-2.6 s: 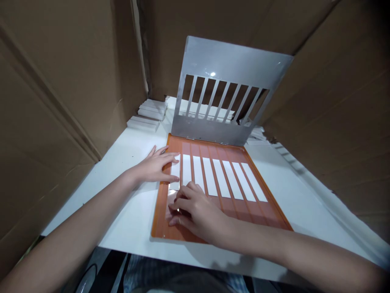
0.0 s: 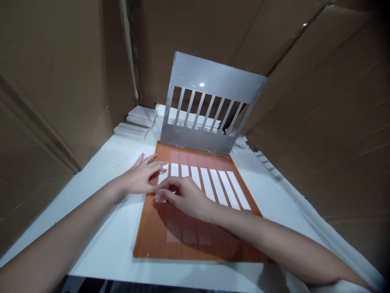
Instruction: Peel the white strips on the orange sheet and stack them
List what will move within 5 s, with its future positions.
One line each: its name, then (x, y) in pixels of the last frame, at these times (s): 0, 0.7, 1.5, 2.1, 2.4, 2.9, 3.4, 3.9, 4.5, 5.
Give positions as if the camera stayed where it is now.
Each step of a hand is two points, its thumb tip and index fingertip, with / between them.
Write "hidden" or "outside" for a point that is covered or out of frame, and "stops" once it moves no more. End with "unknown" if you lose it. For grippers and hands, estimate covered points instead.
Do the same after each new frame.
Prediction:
left hand: (165, 188)/(166, 174) (167, 191)/(168, 170) (166, 189)/(167, 173) (165, 187)/(165, 175) (166, 185)/(165, 175) (166, 184)/(166, 174) (166, 172)/(163, 175) (171, 175)/(168, 161) (168, 178)/(165, 159) (167, 174)/(164, 158)
right hand: (162, 191)/(157, 198) (163, 180)/(165, 183) (163, 177)/(167, 181) (164, 177)/(168, 181) (163, 177)/(168, 181) (166, 174)/(169, 173) (166, 210)/(158, 206) (168, 214)/(158, 204) (169, 210)/(158, 203) (169, 210)/(159, 205)

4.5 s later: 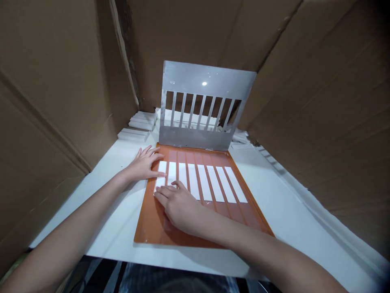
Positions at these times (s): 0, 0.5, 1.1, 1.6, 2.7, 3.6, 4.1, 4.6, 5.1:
left hand: (166, 176)/(164, 159) (165, 172)/(163, 158) (163, 166)/(162, 157) (169, 173)/(173, 170) (176, 189)/(172, 173) (176, 190)/(168, 169) (174, 188)/(175, 162) (175, 189)/(177, 165) (175, 189)/(177, 165)
right hand: (166, 203)/(156, 198) (166, 203)/(158, 199) (166, 204)/(157, 199) (166, 203)/(160, 201) (175, 155)/(175, 154) (176, 168)/(170, 170) (176, 175)/(171, 178) stops

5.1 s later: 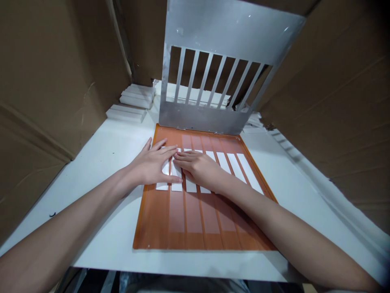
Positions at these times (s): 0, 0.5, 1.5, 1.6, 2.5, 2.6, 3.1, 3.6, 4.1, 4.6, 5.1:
left hand: (181, 180)/(181, 151) (181, 181)/(181, 151) (181, 180)/(179, 158) (179, 179)/(179, 157) (176, 174)/(178, 159) (176, 166)/(178, 160) (174, 161)/(177, 160) (171, 160)/(176, 160) (176, 175)/(179, 157) (180, 183)/(179, 158) (180, 179)/(179, 159)
right hand: (181, 165)/(176, 170) (183, 174)/(177, 178) (192, 160)/(182, 152) (182, 181)/(179, 180) (174, 185)/(172, 186) (171, 195)/(171, 183) (180, 177)/(179, 182) (183, 176)/(181, 178) (182, 168)/(178, 171) (178, 166)/(181, 170) (177, 164)/(180, 167)

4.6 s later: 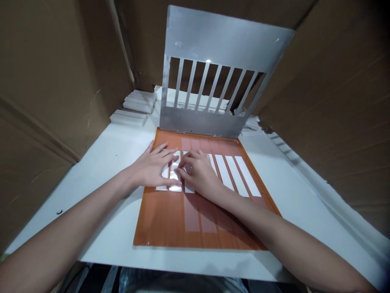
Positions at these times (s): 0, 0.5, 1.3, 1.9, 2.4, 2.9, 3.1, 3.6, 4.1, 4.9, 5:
left hand: (179, 184)/(179, 160) (179, 180)/(179, 161) (179, 177)/(178, 162) (179, 176)/(178, 163) (179, 176)/(178, 163) (179, 175)/(178, 162) (179, 175)/(178, 162) (179, 165)/(177, 163) (181, 168)/(176, 163) (180, 154)/(183, 149) (185, 158)/(188, 155)
right hand: (178, 168)/(180, 171) (176, 166)/(179, 169) (177, 164)/(179, 168) (177, 165)/(179, 168) (177, 165)/(179, 167) (177, 165)/(180, 168) (177, 164)/(182, 166) (184, 170)/(178, 176) (188, 200)/(186, 205) (185, 204)/(185, 208) (185, 202)/(185, 206)

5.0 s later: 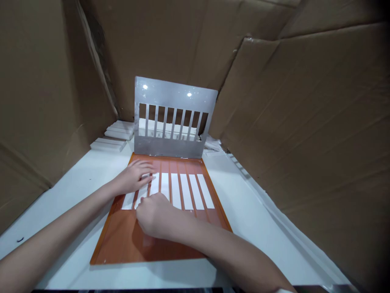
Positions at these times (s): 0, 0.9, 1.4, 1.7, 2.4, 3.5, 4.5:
left hand: (152, 178)/(156, 175) (153, 183)/(155, 182) (149, 185)/(155, 182) (155, 190)/(156, 182) (158, 202)/(155, 183) (158, 202)/(151, 179) (158, 200)/(159, 172)
right hand: (146, 217)/(147, 221) (147, 213)/(147, 218) (151, 192)/(145, 194) (163, 162)/(163, 165) (159, 163)/(158, 163) (160, 176)/(153, 177) (156, 190)/(153, 186)

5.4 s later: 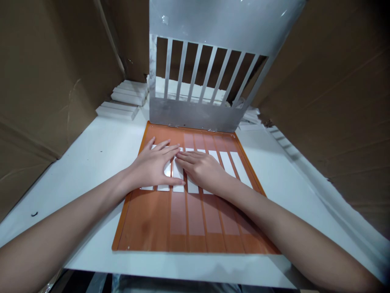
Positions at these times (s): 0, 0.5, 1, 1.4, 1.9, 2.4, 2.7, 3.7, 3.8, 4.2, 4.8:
right hand: (181, 166)/(175, 164) (182, 169)/(175, 162) (182, 168)/(175, 161) (182, 167)/(175, 161) (187, 171)/(179, 173) (187, 180)/(179, 179) (179, 243)/(181, 225) (181, 171)/(183, 178) (182, 168)/(181, 177) (182, 166)/(176, 166) (179, 165)/(180, 167)

